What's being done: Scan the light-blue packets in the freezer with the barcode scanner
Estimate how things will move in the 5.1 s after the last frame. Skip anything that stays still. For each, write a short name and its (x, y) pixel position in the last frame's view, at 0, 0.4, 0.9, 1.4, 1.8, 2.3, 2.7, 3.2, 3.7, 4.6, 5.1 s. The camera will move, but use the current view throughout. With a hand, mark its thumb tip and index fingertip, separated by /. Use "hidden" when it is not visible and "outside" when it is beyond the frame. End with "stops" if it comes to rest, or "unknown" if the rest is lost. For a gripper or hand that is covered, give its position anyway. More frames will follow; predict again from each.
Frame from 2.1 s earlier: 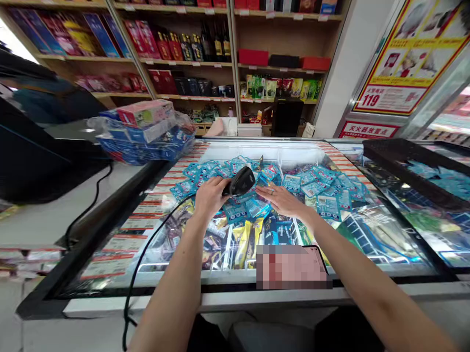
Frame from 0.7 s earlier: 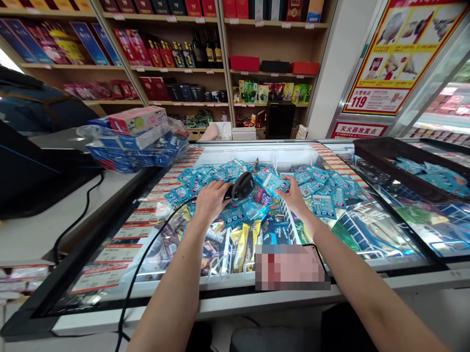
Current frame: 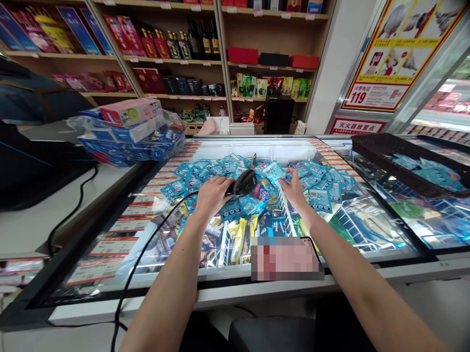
black corded barcode scanner: (244, 183) (245, 184) (245, 183) (247, 184) (248, 185) (247, 185) (238, 181) (229, 175) (216, 181) (223, 183) (229, 186)
light-blue packet: (275, 174) (273, 173) (273, 173) (275, 174) (274, 174) (277, 173) (288, 176) (285, 174) (285, 174) hidden hidden
left hand: (233, 194)/(235, 182) (233, 195)/(236, 182) (234, 194)/(237, 182) (235, 195)/(238, 183) (237, 195)/(239, 184) (236, 196)/(238, 183) (228, 192)/(230, 180) (220, 187)/(219, 175) (207, 192)/(207, 181) (213, 194)/(214, 183) (217, 197)/(220, 186)
right hand: (281, 180)/(285, 171) (281, 180)/(285, 172) (281, 180)/(285, 173) (282, 180)/(285, 171) (281, 180)/(285, 171) (282, 179)/(287, 169) (291, 181)/(294, 175) (294, 182)/(292, 183) (267, 193)/(261, 182) (261, 186)/(266, 187) (271, 181)/(275, 176)

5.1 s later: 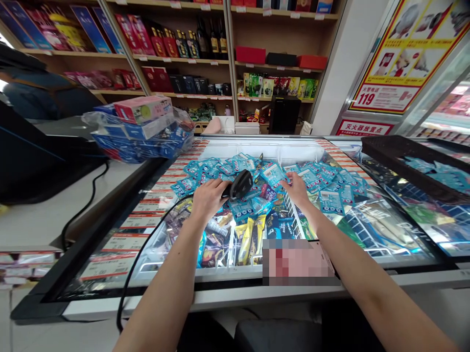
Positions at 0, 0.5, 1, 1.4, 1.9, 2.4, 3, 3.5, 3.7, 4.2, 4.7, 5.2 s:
black corded barcode scanner: (240, 185) (251, 188) (252, 188) (253, 188) (253, 189) (253, 188) (249, 186) (241, 181) (243, 183) (245, 184) (248, 185) (250, 187)
light-blue packet: (274, 176) (279, 171) (279, 172) (279, 172) (279, 173) (285, 172) (302, 176) (297, 175) hidden hidden hidden hidden
light-blue packet: hidden hidden hidden hidden hidden hidden hidden hidden (266, 185) (272, 184) (278, 178) (278, 177)
left hand: (228, 196)/(231, 184) (239, 198)/(241, 187) (241, 199)/(243, 187) (242, 199)/(244, 188) (242, 199)/(245, 188) (241, 199)/(243, 187) (239, 196)/(240, 186) (232, 193)/(232, 182) (233, 193)/(234, 184) (235, 194)/(236, 184) (237, 196)/(238, 185) (238, 198)/(241, 186)
right hand: (282, 180)/(286, 175) (290, 174)/(289, 170) (291, 175)/(290, 170) (291, 176)/(289, 171) (290, 175)/(290, 171) (295, 174)/(295, 168) (312, 177)/(310, 171) (294, 181)/(290, 176) (272, 196)/(265, 184) (275, 190)/(279, 182) (281, 186)/(287, 175) (284, 183)/(289, 175)

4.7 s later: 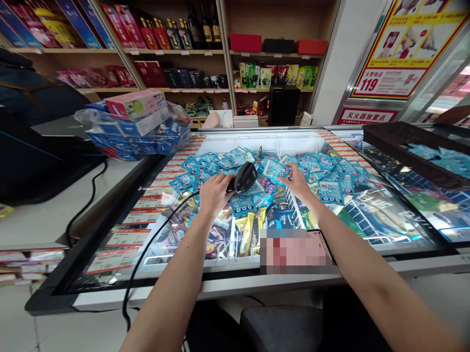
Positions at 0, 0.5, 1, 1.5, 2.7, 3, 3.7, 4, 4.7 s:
black corded barcode scanner: (245, 178) (247, 180) (249, 181) (247, 180) (236, 174) (237, 174) (239, 176) (240, 176) (246, 181)
light-blue packet: hidden hidden hidden hidden (254, 187) (267, 183) (270, 188) (273, 186) (274, 166)
right hand: (279, 178)/(284, 167) (282, 175)/(286, 167) (281, 175)/(287, 167) (288, 173)/(292, 161) (267, 197)/(259, 189) (274, 186)/(275, 188) (271, 188)/(268, 174) (274, 181)/(277, 176) (282, 172)/(288, 170)

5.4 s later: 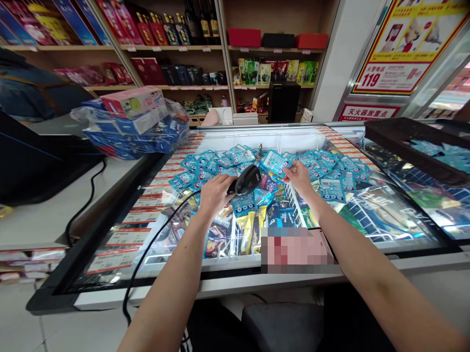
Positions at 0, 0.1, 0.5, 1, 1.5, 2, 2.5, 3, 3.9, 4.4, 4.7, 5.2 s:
black corded barcode scanner: (246, 180) (246, 180) (246, 179) (235, 171) (227, 168) (232, 172) (237, 174) (242, 176) (248, 181) stops
light-blue packet: (275, 163) (275, 163) (276, 163) (289, 163) (291, 164) (291, 164) hidden hidden hidden hidden hidden hidden
light-blue packet: (243, 202) (243, 202) (243, 202) (243, 202) (243, 202) (243, 200) (264, 184) (274, 167) (273, 165) (273, 165) (273, 165) (296, 163)
left hand: (235, 192)/(238, 180) (235, 192)/(238, 180) (234, 190)/(237, 179) (227, 184)/(226, 173) (222, 181)/(218, 171) (226, 184)/(224, 174) (229, 186)/(228, 176) (231, 188)/(232, 177) (238, 192)/(240, 180) (239, 193)/(241, 181) (239, 192)/(241, 181) (236, 190)/(239, 179)
right hand: (284, 169)/(289, 167) (283, 169)/(289, 167) (284, 168)/(289, 166) (296, 169)/(301, 158) (288, 171)/(284, 170) (263, 205)/(251, 200) (270, 192)/(269, 175) (281, 173)/(285, 162) (283, 171)/(285, 162) (283, 171)/(285, 162) (283, 170)/(285, 161) (307, 166)/(312, 157)

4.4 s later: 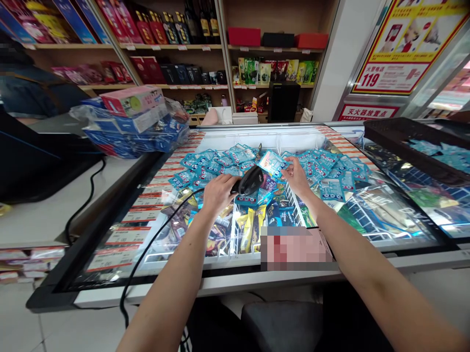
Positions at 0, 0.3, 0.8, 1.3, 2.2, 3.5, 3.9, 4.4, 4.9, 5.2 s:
black corded barcode scanner: (250, 181) (250, 181) (247, 179) (240, 173) (220, 166) (247, 178) (250, 179) (250, 179) (246, 177) (245, 176)
light-blue packet: (272, 164) (273, 164) (295, 162) (295, 161) (295, 161) hidden hidden hidden hidden hidden
light-blue packet: (246, 198) (246, 198) (246, 198) (246, 198) (264, 184) (277, 165) (277, 164) (278, 165) (290, 162) (291, 164)
left hand: (239, 192)/(240, 180) (239, 191)/(241, 180) (236, 189)/(239, 178) (232, 184)/(231, 174) (216, 177)/(213, 170) (238, 189)/(238, 179) (240, 191)/(240, 179) (239, 192)/(240, 180) (236, 189)/(237, 178) (235, 188)/(236, 177)
right hand: (282, 170)/(284, 161) (283, 170)/(285, 160) (306, 166)/(312, 156) (288, 171)/(289, 168) (267, 192)/(267, 177) (284, 169)/(286, 162) (285, 169)/(287, 161) (285, 169)/(287, 161) (297, 167)/(300, 156) (295, 169)/(295, 160)

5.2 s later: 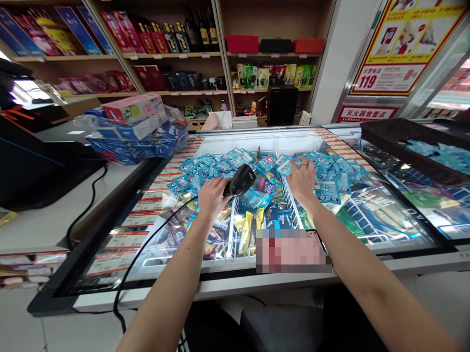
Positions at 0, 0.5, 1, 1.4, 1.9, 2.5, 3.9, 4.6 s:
black corded barcode scanner: (241, 180) (241, 182) (242, 181) (225, 178) (210, 178) (215, 180) (233, 170) (247, 180)
light-blue packet: hidden hidden hidden hidden (231, 157) (231, 164) (278, 167) (274, 167)
left hand: (231, 192)/(232, 182) (233, 192)/(233, 181) (232, 193)/(233, 181) (214, 191)/(216, 178) (201, 191)/(199, 180) (205, 194)/(205, 181) (225, 182)/(224, 171) (235, 190)/(237, 179)
right hand: (290, 172)/(291, 163) (290, 174)/(292, 169) (293, 172)/(295, 167) (277, 174)/(276, 171) (235, 158)/(239, 148) (227, 162)/(233, 156) (287, 164)/(286, 160) (280, 169)/(282, 159)

